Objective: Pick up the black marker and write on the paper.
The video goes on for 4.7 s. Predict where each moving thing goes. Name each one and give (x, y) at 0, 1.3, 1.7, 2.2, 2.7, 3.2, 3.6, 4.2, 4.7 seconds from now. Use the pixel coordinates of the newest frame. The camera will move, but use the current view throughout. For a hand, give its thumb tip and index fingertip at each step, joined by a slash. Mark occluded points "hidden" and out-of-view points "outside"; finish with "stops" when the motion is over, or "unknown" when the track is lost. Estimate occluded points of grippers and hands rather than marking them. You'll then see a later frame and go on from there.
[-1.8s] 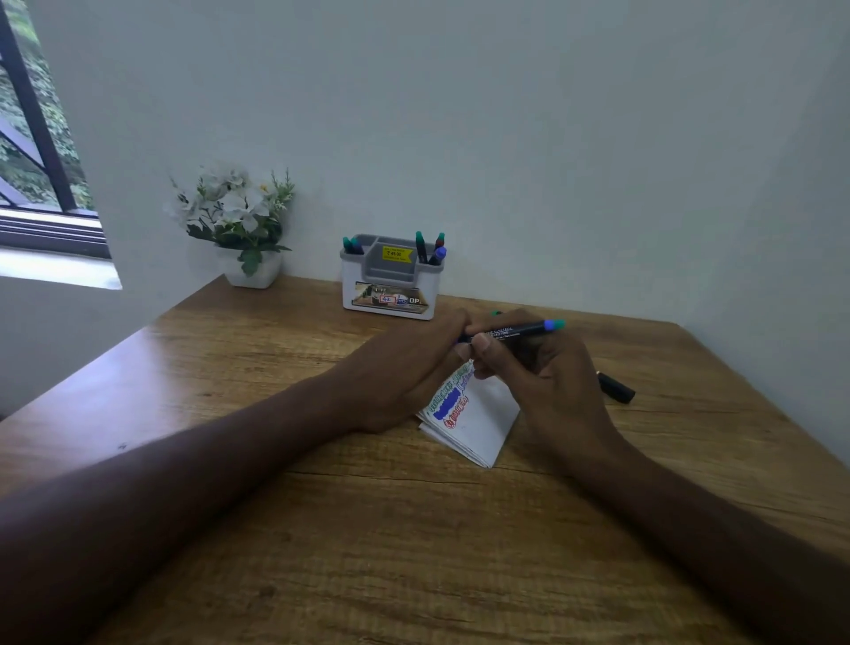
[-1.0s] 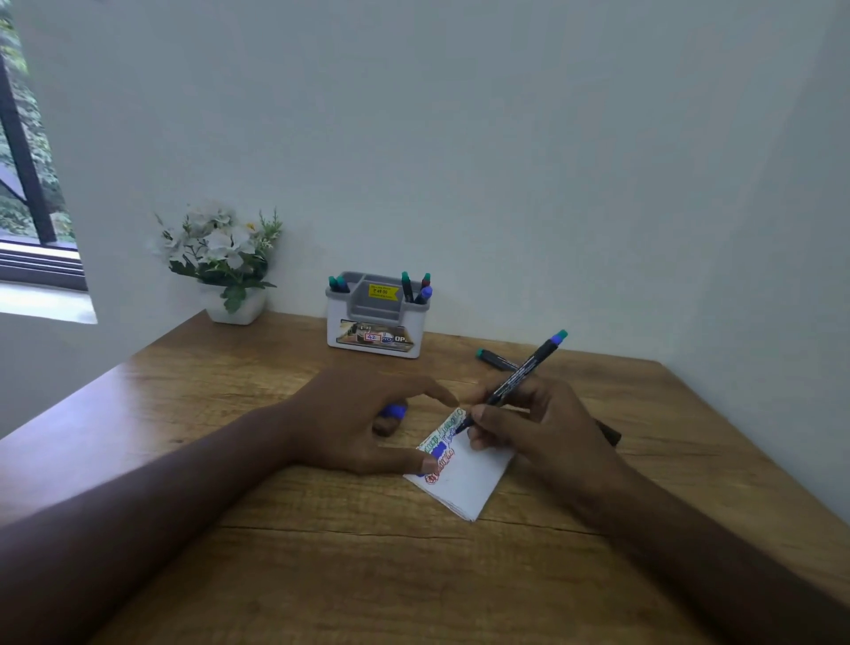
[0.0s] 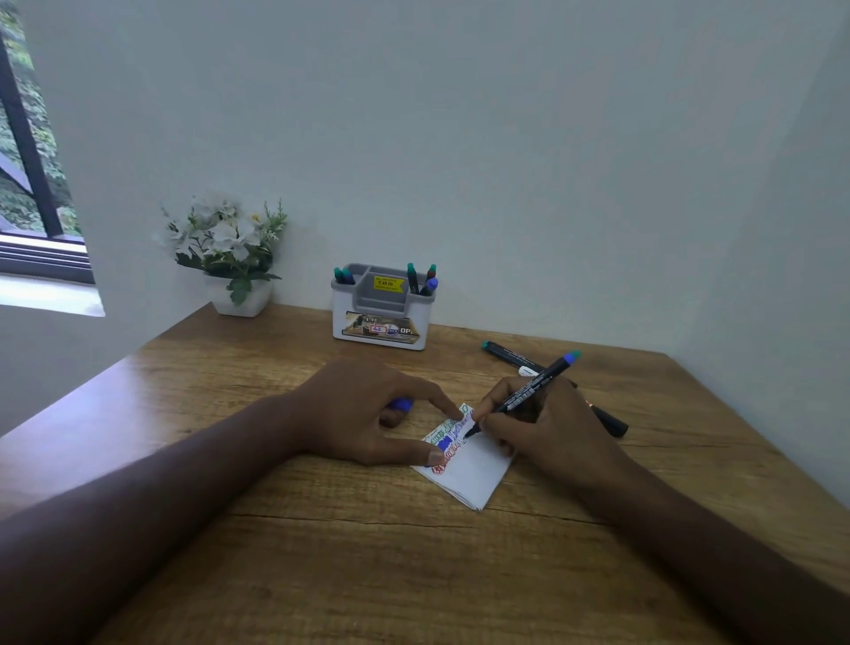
black pen with blue band: (526, 392) (531, 385) (533, 383) (534, 383) (537, 382) (533, 384) (539, 381) (552, 369) (524, 367)
blue pen cap: (401, 404) (401, 404) (401, 405) (400, 405) (400, 405) (400, 406) (401, 406) (414, 348) (425, 364)
left hand: (445, 447)/(464, 400) (444, 447)/(464, 403) (445, 447)/(465, 403) (443, 446)/(463, 401) (442, 445)/(463, 401) (444, 445)/(464, 401) (441, 446)/(462, 403) (434, 364)/(449, 329) (426, 372)/(446, 371)
right hand: (478, 413)/(477, 418) (486, 408)/(484, 411) (487, 407)/(485, 409) (487, 406)/(491, 402) (491, 405)/(492, 403) (487, 407)/(490, 404) (494, 403)/(495, 404) (509, 376)/(507, 367) (517, 365)/(507, 359)

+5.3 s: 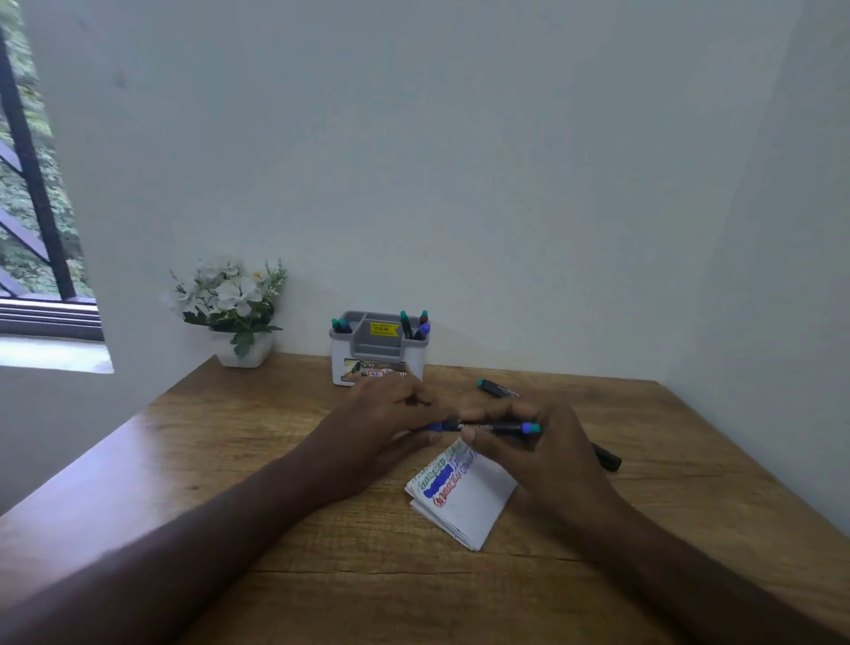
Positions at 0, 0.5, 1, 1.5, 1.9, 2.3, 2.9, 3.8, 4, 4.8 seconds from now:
black pen with blue band: (489, 428) (486, 421) (353, 340) (341, 287) (344, 321) stops
blue pen cap: (437, 427) (443, 424) (370, 378) hidden hidden hidden hidden hidden hidden hidden
white-barrelled black whiteboard marker: (595, 452) (595, 452) (595, 452) (595, 452) (574, 437) (554, 423) (494, 402) (488, 408) (492, 408) (503, 457)
black whiteboard marker cap: (607, 459) (607, 459) (607, 459) (607, 459) hidden hidden hidden hidden hidden (392, 465)
left hand: (431, 432)/(449, 411) (446, 428)/(453, 415) (373, 372)/(366, 348) (349, 291)/(345, 304) (355, 307)/(330, 278) (479, 445)/(479, 428) (472, 420)/(480, 394) (468, 416)/(476, 400) (467, 414)/(479, 397) (438, 486)/(457, 455)
right hand: (465, 435)/(468, 423) (466, 422)/(469, 415) (477, 423)/(499, 363) (476, 422)/(496, 386) (526, 405)/(518, 405) (563, 414)/(566, 435) (471, 422)/(470, 400) (481, 412)/(464, 411) (484, 410)/(464, 408) (467, 479)/(471, 472)

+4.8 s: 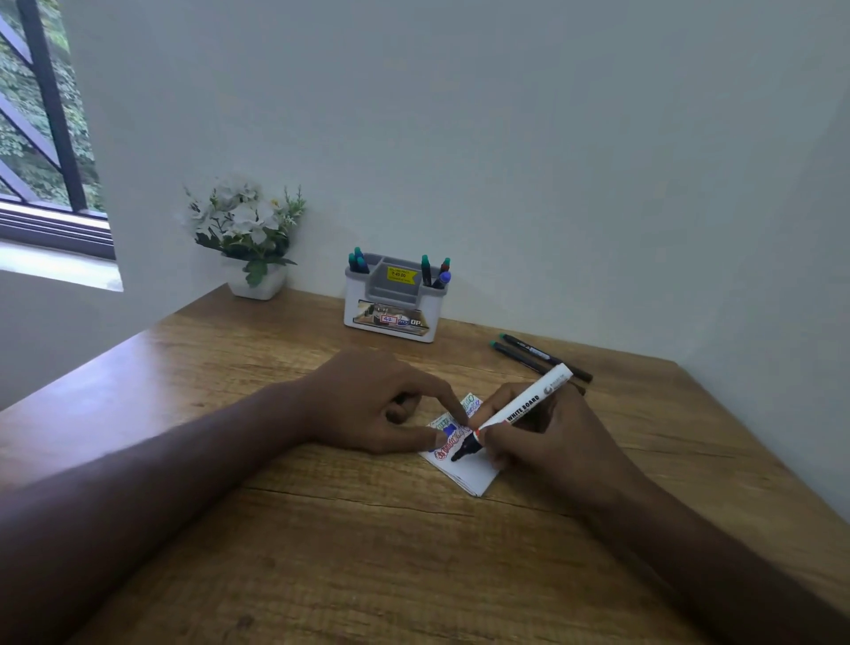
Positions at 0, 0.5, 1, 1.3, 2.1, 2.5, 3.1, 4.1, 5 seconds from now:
white-barrelled black whiteboard marker: (518, 408) (511, 411) (514, 409) (518, 407) (525, 402) (528, 400) (531, 396) (537, 391) (546, 385)
right hand: (476, 428)/(481, 422) (468, 425)/(475, 408) (471, 421)/(477, 413) (476, 421)/(482, 421) (478, 415)/(485, 408) (485, 413)/(490, 415) (489, 411)/(492, 413) (496, 406)/(497, 406) (505, 396)/(504, 403)

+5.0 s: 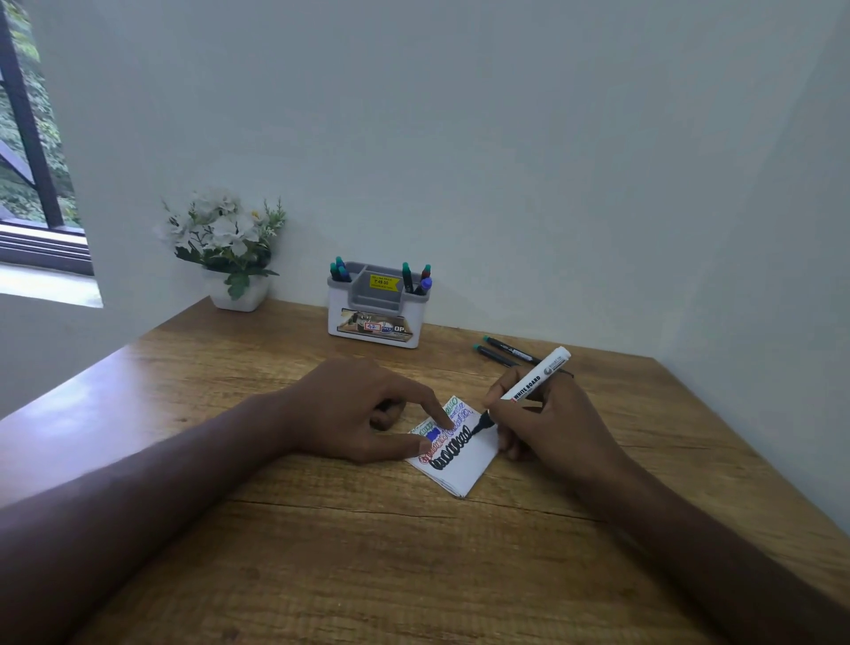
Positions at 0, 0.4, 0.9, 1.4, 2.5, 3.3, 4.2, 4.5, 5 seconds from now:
white-barrelled black whiteboard marker: (523, 387) (522, 385) (529, 381) (546, 358) (484, 379) (471, 381) (384, 224) (383, 235) (380, 256)
black whiteboard marker cap: (380, 416) (380, 417) (380, 418) (404, 370) (420, 382) hidden hidden hidden hidden
black pen with teal end: (505, 360) (505, 360) (505, 360) (505, 360) (505, 360) (505, 360) (505, 360) (505, 360) (539, 364)
slim black pen cap: (558, 388) (558, 388) (558, 388) (558, 388) (558, 388) (558, 388) (558, 388) (558, 388) (512, 385)
left hand: (429, 439)/(448, 412) (430, 438)/(449, 413) (431, 440)/(450, 414) (409, 384)/(439, 376) (424, 398)/(458, 365) (464, 392)/(484, 348) (396, 235)/(387, 192) (392, 232)/(378, 231) (444, 382)/(446, 375)
right hand: (486, 399)/(485, 406) (491, 396)/(488, 403) (497, 393)/(496, 398) (524, 362)/(517, 357) (486, 376)/(481, 372) (459, 371)/(466, 364) (460, 388)/(465, 363) (477, 383)/(477, 372) (527, 380)/(521, 378)

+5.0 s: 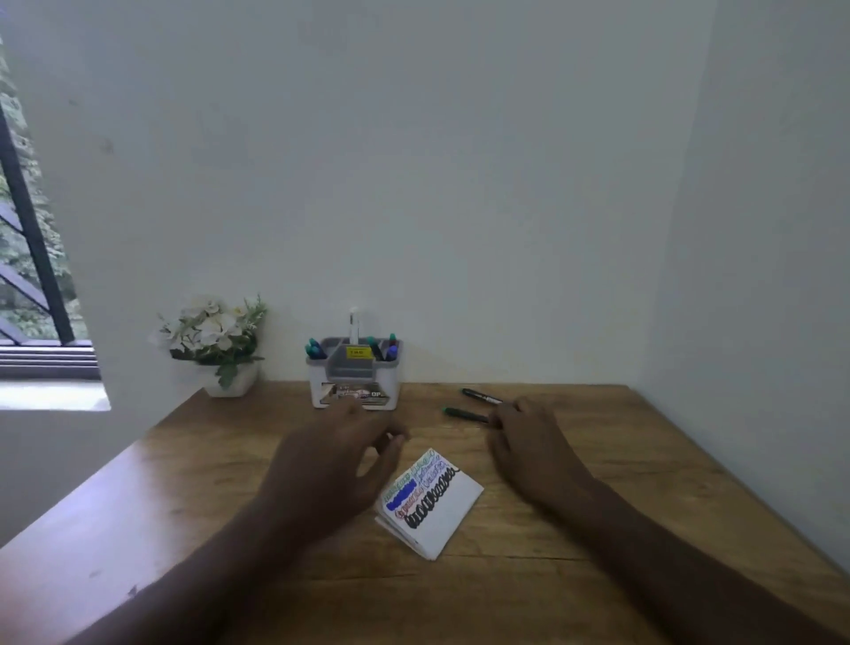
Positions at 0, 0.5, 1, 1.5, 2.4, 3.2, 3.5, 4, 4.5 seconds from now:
black pen with teal end: (478, 419) (460, 412) (435, 431) (436, 419) (461, 451) (453, 457) (450, 458) (454, 455) (454, 452)
slim black pen cap: (476, 435) (417, 442) (404, 444) (389, 446) (354, 461) stops
folded white paper with scribbles: (429, 504) (429, 504) (429, 504) (429, 504) (405, 485) stops
left hand: (403, 445)/(407, 437) (382, 413)/(395, 394) (417, 446)/(428, 440) (410, 436)/(427, 427) (396, 475)/(404, 456) stops
right hand: (494, 427)/(491, 425) (446, 420)/(453, 410) (425, 439)/(408, 429) (444, 411)/(425, 413) (429, 483)/(425, 475) (413, 486)/(415, 484) (415, 486)/(414, 487) (417, 482)/(416, 486) (420, 479)/(420, 482)

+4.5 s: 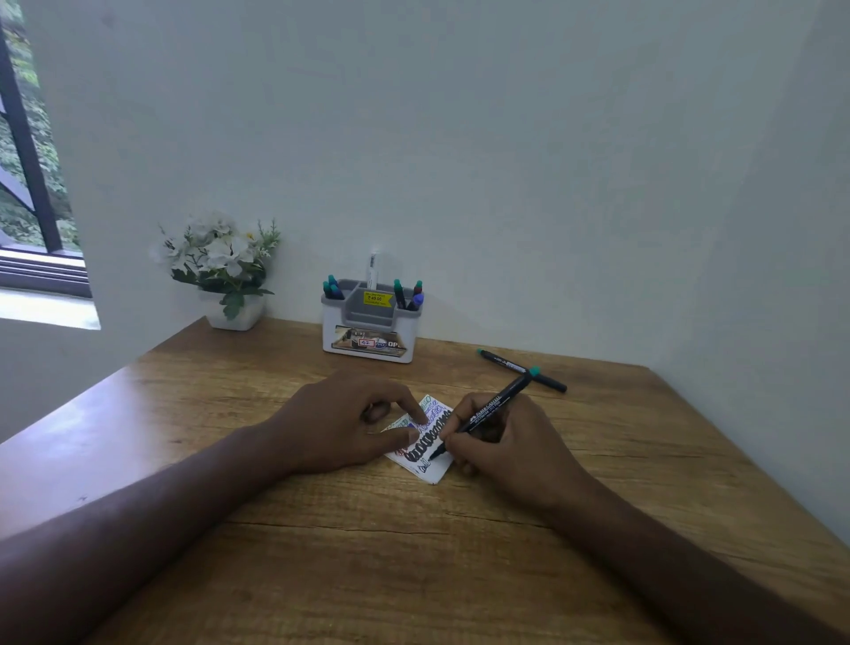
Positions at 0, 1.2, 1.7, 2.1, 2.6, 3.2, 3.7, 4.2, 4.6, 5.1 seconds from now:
black pen with teal end: (486, 411) (492, 407) (494, 408) (496, 406) (499, 402) (501, 400) (536, 376) (515, 372) (509, 378) (485, 386)
slim black pen cap: (373, 411) (374, 412) (374, 411) (374, 414) (373, 415) (373, 414) (388, 399) (404, 384) (406, 389) (428, 389)
left hand: (419, 430)/(423, 411) (417, 431)/(424, 411) (418, 432)/(425, 413) (417, 432)/(423, 415) (419, 430)/(424, 413) (420, 431)/(427, 414) (396, 403)/(421, 376) (411, 391)/(437, 349) (407, 391)/(436, 346) (430, 398)/(446, 383)
right hand: (445, 436)/(446, 438) (450, 429)/(450, 429) (451, 428)/(451, 427) (454, 427)/(454, 428) (457, 424)/(457, 424) (460, 421)/(460, 421) (490, 389)/(493, 381) (503, 369)/(496, 367) (495, 374)/(487, 376) (459, 391)/(461, 379)

